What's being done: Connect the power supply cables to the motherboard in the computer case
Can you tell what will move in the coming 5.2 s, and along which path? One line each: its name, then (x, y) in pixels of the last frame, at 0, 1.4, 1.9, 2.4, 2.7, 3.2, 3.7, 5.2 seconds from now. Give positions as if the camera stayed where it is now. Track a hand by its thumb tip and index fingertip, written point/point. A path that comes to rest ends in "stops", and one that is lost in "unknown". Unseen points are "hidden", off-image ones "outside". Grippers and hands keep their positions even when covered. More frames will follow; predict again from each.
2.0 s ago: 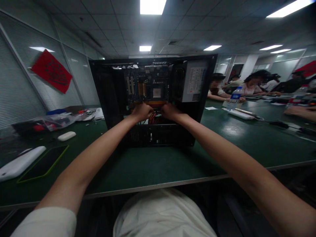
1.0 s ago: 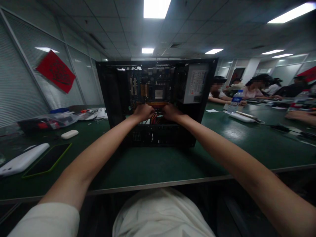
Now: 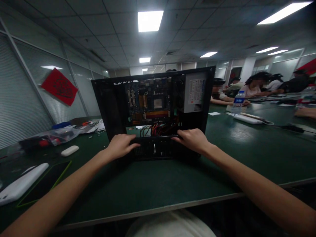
black open computer case: (154, 115) (203, 107) (202, 108) (202, 110) (201, 110) (198, 110) (188, 113) (145, 119)
right hand: (173, 138)/(180, 137) (192, 119)/(198, 119) unknown

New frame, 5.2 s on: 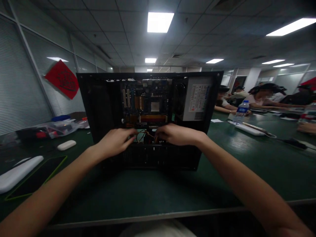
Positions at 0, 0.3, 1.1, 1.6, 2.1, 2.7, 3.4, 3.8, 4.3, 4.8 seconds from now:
multicolored power cable bundle: (154, 136) (156, 133) (163, 134) (169, 132) (169, 132) (168, 131) (169, 130) (167, 132) (164, 130) (165, 129)
left hand: (134, 138)/(137, 136) (148, 139)/(150, 139) (154, 125)/(150, 123) (156, 130)/(158, 131) (160, 127)/(152, 125) (160, 125)/(153, 123) (158, 125)/(161, 109) (156, 127)/(162, 110) (153, 126)/(163, 109) (156, 126)/(163, 107)
right hand: (161, 136)/(156, 139) (156, 125)/(152, 129) (155, 125)/(140, 105) (172, 124)/(154, 111) (170, 126)/(152, 111) (170, 120)/(154, 107) (167, 120)/(151, 103) (157, 123)/(143, 101) (157, 117)/(142, 98) (158, 115)/(143, 98)

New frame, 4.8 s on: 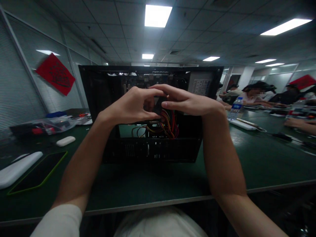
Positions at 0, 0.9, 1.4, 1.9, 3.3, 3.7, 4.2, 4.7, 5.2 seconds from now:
multicolored power cable bundle: (168, 121) (165, 120) (165, 121) (164, 121) (153, 128) (152, 128) (152, 127) (150, 127) (149, 127)
left hand: (160, 118)/(165, 101) (156, 110)/(157, 94) (152, 117)/(151, 98) (152, 115)/(152, 99) (150, 122)/(152, 124) (149, 123)/(151, 125) stops
right hand: (162, 107)/(147, 91) (153, 107)/(142, 89) (150, 111)/(136, 94) (149, 104)/(139, 92) (162, 126)/(159, 124) (161, 126)/(158, 124) (158, 122)/(154, 122) (154, 121)/(151, 121) (154, 121)/(151, 121)

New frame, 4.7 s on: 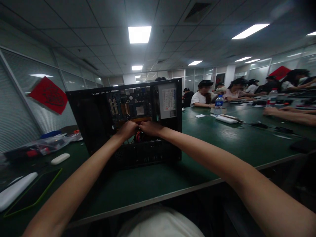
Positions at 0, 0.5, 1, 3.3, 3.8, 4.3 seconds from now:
left hand: (138, 130)/(138, 132) (137, 130)/(138, 132) (137, 131)/(139, 132) (48, 162)/(58, 162) unknown
right hand: (142, 129)/(140, 129) (142, 129)/(139, 129) (142, 128)/(141, 129) (182, 136)/(183, 125) (172, 130)/(170, 124) (173, 130)/(172, 128)

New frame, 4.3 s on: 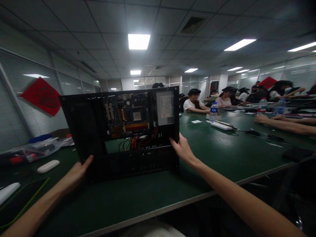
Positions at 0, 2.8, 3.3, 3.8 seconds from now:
black open computer case: (126, 134) (179, 118) (196, 117) (202, 115)

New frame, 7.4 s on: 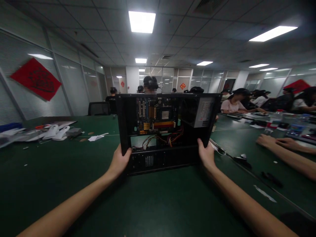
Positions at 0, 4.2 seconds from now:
black open computer case: (167, 132) (144, 130)
multicolored power cable bundle: (170, 139) (150, 139)

